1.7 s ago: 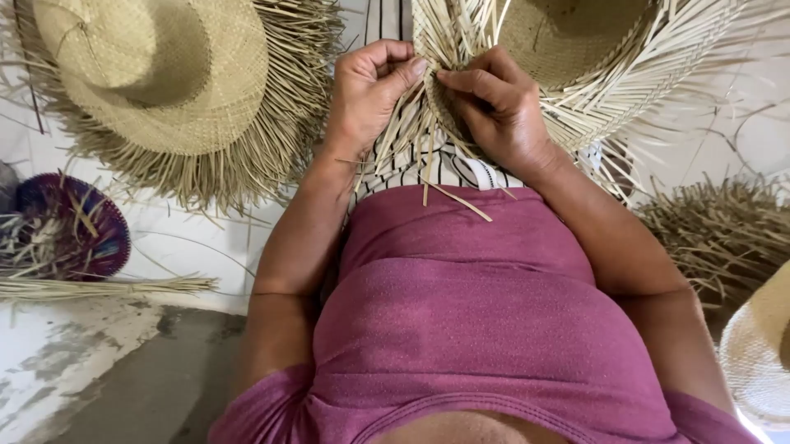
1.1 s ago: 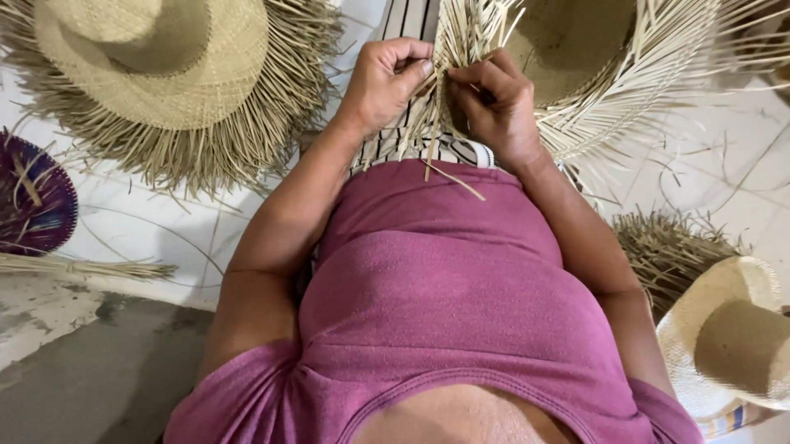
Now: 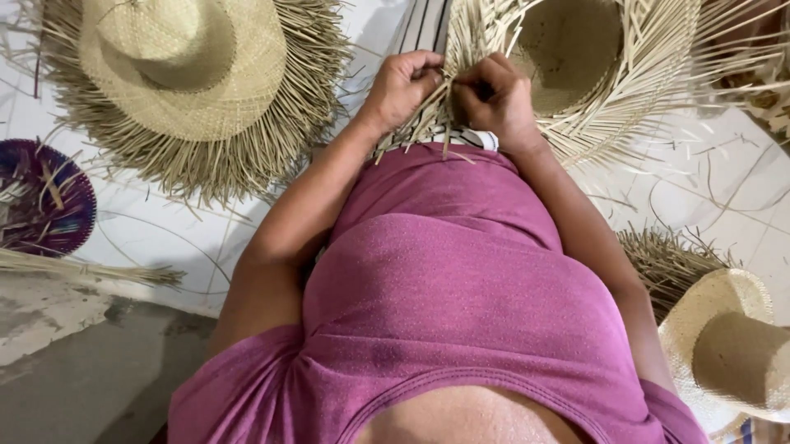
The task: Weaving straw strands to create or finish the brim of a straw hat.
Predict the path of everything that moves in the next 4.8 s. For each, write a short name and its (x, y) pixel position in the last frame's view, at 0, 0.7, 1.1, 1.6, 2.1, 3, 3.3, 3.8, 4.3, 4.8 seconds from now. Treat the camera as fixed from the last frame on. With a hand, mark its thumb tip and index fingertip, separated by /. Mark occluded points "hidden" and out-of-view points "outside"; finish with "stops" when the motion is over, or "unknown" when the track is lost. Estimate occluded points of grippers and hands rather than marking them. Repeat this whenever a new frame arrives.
unfinished straw hat with loose strands: (562, 59) (573, 50) (572, 54) (572, 50) (568, 51) (549, 68) (548, 72) (544, 77) (532, 79) (525, 81)
left hand: (439, 80)/(450, 63) (450, 73)/(472, 64) (472, 72)/(479, 71) (301, 121)/(319, 163) (442, 74)/(462, 61) (444, 72)/(445, 72) (445, 73)/(440, 71) (452, 71)/(443, 61) (413, 62)/(407, 74) (436, 87)/(432, 68)
right hand: (465, 86)/(463, 86) (486, 89)/(490, 86) (483, 89)/(485, 88) (481, 86)/(484, 86) (477, 83)/(482, 83) (468, 89)/(470, 88) (469, 90)/(472, 90) (463, 95)/(464, 94) (469, 113)/(457, 86) (487, 133)/(476, 112)

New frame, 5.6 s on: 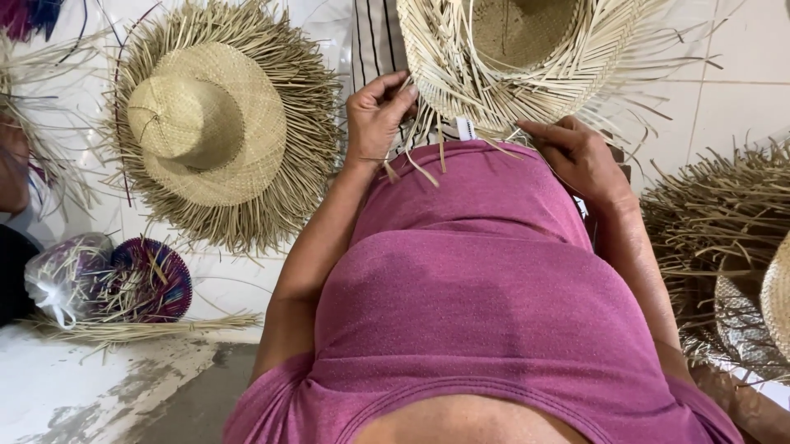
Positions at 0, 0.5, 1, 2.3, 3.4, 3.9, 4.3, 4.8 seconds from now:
left hand: (412, 92)/(409, 74) (415, 57)/(405, 75) (409, 67)/(413, 68) (414, 72)/(414, 61) (418, 87)/(413, 55) (422, 78)/(419, 57) (421, 70)/(422, 59) (427, 71)/(431, 63)
right hand: (538, 148)/(523, 127) (531, 146)/(516, 130) (659, 60)/(650, 58) (448, 103)/(436, 87) (455, 97)/(448, 79) stops

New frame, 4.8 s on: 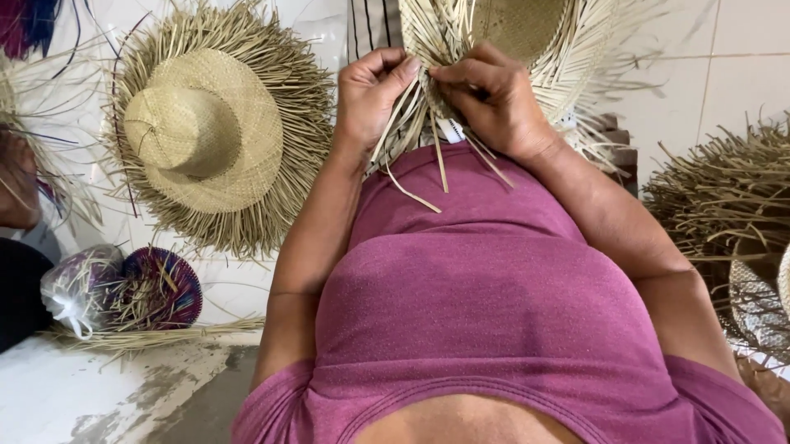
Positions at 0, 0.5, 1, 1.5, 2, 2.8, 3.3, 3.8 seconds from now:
left hand: (414, 70)/(417, 61) (404, 77)/(411, 56) (409, 79)/(409, 55) (412, 84)/(423, 68) (406, 79)/(416, 73) (403, 91)/(405, 93) (407, 91)/(409, 87) (405, 87)/(404, 81)

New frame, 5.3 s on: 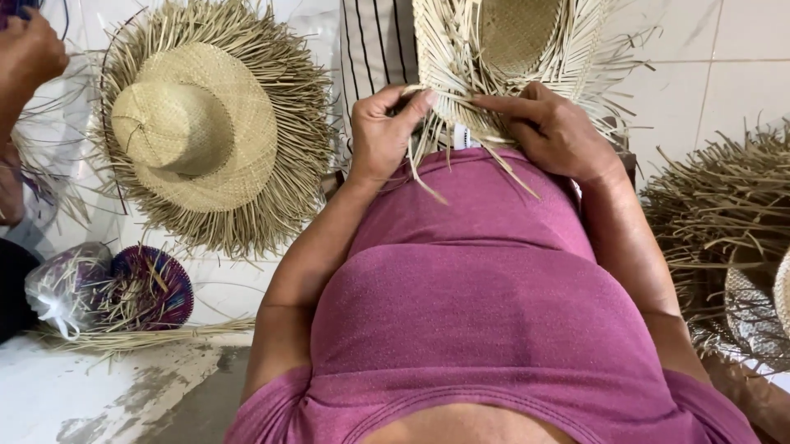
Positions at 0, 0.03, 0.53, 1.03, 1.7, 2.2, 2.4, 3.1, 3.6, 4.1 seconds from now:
unfinished straw hat with loose strands: (509, 55) (509, 56) (513, 58) (517, 64) (515, 65) (512, 62) (506, 68) (516, 66) (519, 66) (524, 61)
left hand: (430, 99)/(432, 99) (429, 99)/(430, 95) (425, 99)/(423, 89) (435, 96)/(433, 92) (417, 72)/(415, 107) (434, 103)/(436, 96) (425, 128)/(429, 106) (414, 125)/(412, 109) (411, 123)/(410, 111) (405, 132)/(411, 106)
right hand: (507, 123)/(481, 104) (512, 123)/(486, 104) (541, 150)/(518, 126) (533, 150)/(510, 130) (529, 149)/(505, 132) (642, 96)/(658, 66) (491, 165)/(478, 143) (454, 148)/(439, 131) stops

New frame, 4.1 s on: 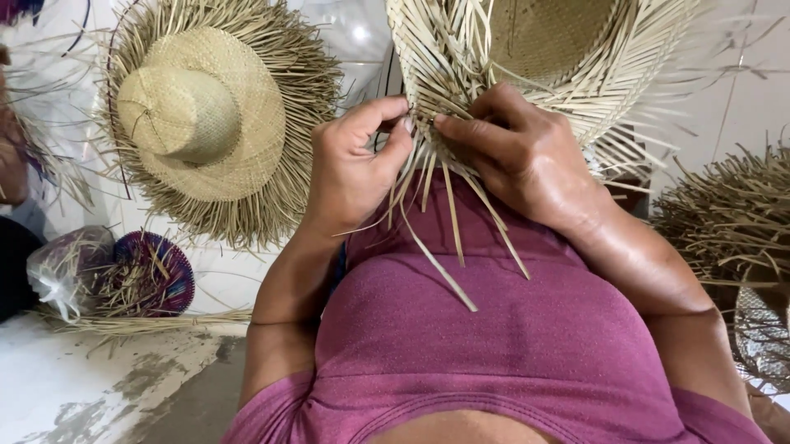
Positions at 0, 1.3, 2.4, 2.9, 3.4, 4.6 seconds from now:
unfinished straw hat with loose strands: (533, 55) (519, 35) (531, 32) (530, 26) (528, 33) (535, 28)
left hand: (405, 128)/(412, 101) (389, 176)/(383, 150) (431, 100)/(431, 95) (432, 92)/(430, 87) (440, 94)/(431, 73) (419, 108)/(424, 116)
right hand: (454, 141)/(443, 122) (465, 106)/(475, 109) (454, 116)/(460, 104) (455, 114)/(461, 101) (458, 118)/(458, 108) (463, 109)/(460, 88)

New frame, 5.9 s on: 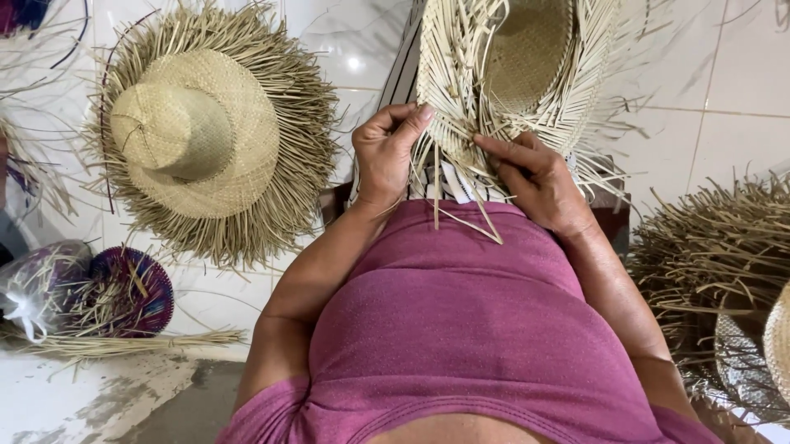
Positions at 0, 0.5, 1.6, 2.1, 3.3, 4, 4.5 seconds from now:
left hand: (432, 106)/(427, 107) (431, 114)/(427, 106) (430, 112)/(419, 130) (428, 124)/(426, 112) (425, 129)/(426, 122) (421, 138)/(432, 115) (431, 136)/(441, 117)
right hand: (500, 169)/(479, 144) (495, 170)/(475, 147) (519, 158)/(510, 132) (457, 154)/(445, 136) (454, 148)/(448, 135) (458, 153)/(453, 139) (459, 140)/(464, 141)

